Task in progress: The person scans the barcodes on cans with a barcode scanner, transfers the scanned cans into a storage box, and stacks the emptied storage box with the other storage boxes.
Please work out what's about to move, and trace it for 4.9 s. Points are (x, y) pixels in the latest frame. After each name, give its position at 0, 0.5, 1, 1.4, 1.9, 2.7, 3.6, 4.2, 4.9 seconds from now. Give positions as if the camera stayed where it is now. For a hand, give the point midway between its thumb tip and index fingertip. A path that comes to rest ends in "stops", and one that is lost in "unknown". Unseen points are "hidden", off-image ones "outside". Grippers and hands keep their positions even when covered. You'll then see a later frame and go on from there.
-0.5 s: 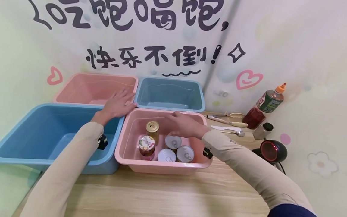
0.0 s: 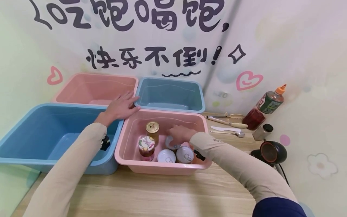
yellow-label can with silver pull-tab lid: (172, 143) (171, 143) (169, 142) (170, 141) (172, 136) (190, 126) (231, 128) (243, 139) (252, 145)
right hand: (168, 141) (166, 144) (166, 145) (166, 142) (169, 136) (188, 125) (228, 128) (239, 138) (248, 144)

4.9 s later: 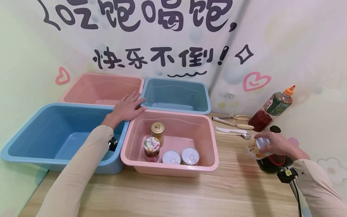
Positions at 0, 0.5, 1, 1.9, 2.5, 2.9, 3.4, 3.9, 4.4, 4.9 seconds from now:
yellow-label can with silver pull-tab lid: (260, 148) (261, 148) (261, 146) (240, 116) (221, 98) (208, 95) (198, 99) (192, 102) (189, 105) (188, 107)
right hand: (255, 146) (257, 145) (257, 142) (236, 112) (216, 95) (204, 92) (193, 96) (187, 101) (185, 106) (185, 108)

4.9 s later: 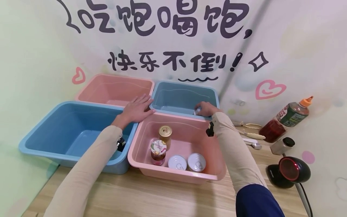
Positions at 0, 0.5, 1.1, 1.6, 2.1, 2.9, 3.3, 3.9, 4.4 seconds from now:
right hand: (194, 112) (195, 113) (195, 114) (195, 115) (196, 112) (193, 107) (192, 111) (188, 129) (186, 146)

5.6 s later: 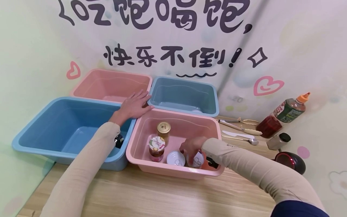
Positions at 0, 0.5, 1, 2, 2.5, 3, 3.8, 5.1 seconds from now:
green-label can with silver pull-tab lid: (195, 160) (195, 159) (192, 151) (192, 151) (191, 149) (193, 141) (211, 125) (251, 137)
right hand: (184, 161) (185, 162) (184, 154) (184, 153) (184, 149) (189, 141) (208, 125) (247, 137)

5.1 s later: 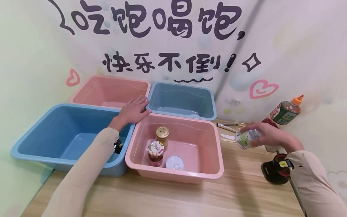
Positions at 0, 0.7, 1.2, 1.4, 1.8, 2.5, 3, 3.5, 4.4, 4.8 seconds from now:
green-label can with silver pull-tab lid: (248, 139) (261, 150) (267, 155) (267, 156) (268, 157) (266, 156) (267, 156) (266, 153) (271, 158) (271, 156)
right hand: (244, 139) (257, 151) (261, 153) (262, 153) (263, 153) (262, 157) (264, 156) (265, 155) (269, 157) (267, 155)

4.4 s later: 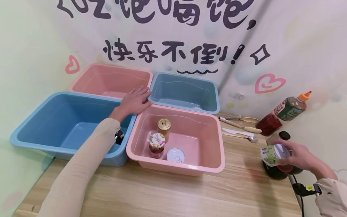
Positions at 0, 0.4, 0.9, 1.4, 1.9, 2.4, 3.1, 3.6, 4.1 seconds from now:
green-label can with silver pull-tab lid: (274, 154) (274, 153) (269, 142) (260, 128) (250, 114) (236, 102) (208, 94) (191, 97) (182, 101)
right hand: (272, 153) (270, 151) (266, 140) (258, 125) (247, 111) (233, 100) (206, 91) (189, 94) (179, 100)

